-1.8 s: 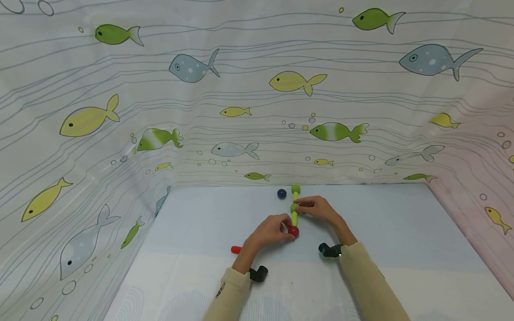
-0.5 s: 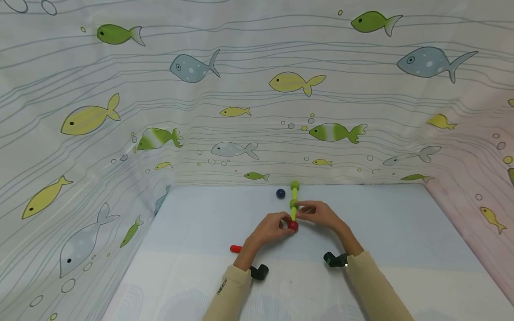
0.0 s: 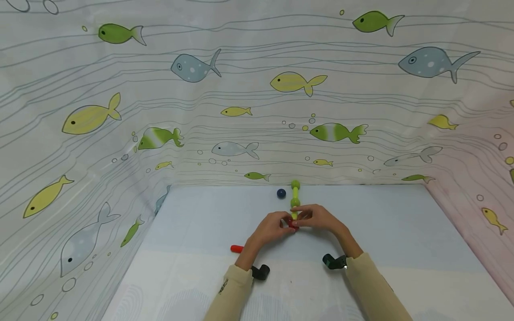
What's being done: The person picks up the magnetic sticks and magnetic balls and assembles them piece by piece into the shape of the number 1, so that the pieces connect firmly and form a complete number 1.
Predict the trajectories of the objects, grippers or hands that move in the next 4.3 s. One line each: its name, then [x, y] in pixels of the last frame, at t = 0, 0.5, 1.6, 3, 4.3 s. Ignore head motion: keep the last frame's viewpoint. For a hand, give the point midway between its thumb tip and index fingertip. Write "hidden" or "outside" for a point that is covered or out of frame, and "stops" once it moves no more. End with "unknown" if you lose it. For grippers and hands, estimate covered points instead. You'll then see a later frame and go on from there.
red magnetic stick: [237, 249] [237, 249] [237, 249] [239, 252] [249, 240]
left hand: [290, 227] [289, 226] [259, 235] [236, 253] [247, 246]

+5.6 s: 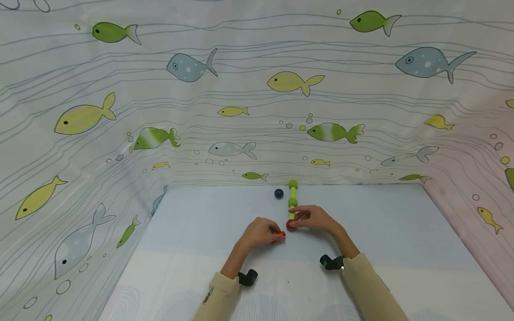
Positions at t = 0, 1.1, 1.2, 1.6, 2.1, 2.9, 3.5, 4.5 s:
red magnetic stick: [280, 234] [286, 237] [286, 237] [290, 238] [294, 239] stops
left hand: [278, 238] [284, 234] [284, 233] [287, 229] [289, 228] [288, 229] [279, 218] [272, 197]

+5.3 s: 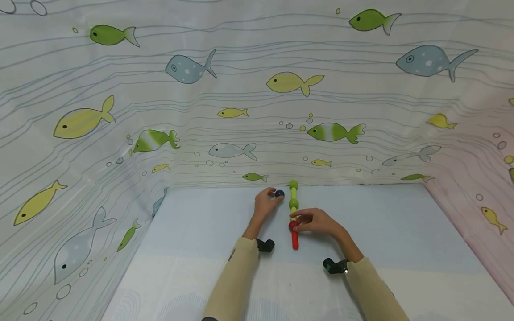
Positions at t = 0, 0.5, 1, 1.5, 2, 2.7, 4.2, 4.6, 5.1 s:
dark blue magnetic ball: [279, 194] [279, 195] [277, 200] [275, 208] [277, 220] [282, 236] [292, 254] stops
left hand: [275, 194] [275, 195] [273, 200] [271, 208] [272, 221] [278, 237] [287, 254] stops

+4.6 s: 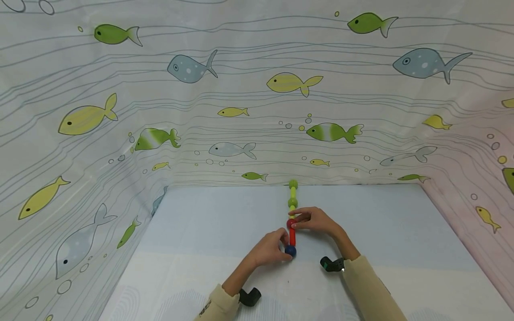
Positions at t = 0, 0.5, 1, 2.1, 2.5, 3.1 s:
left hand: [286, 252] [286, 252] [288, 251] [296, 254] stops

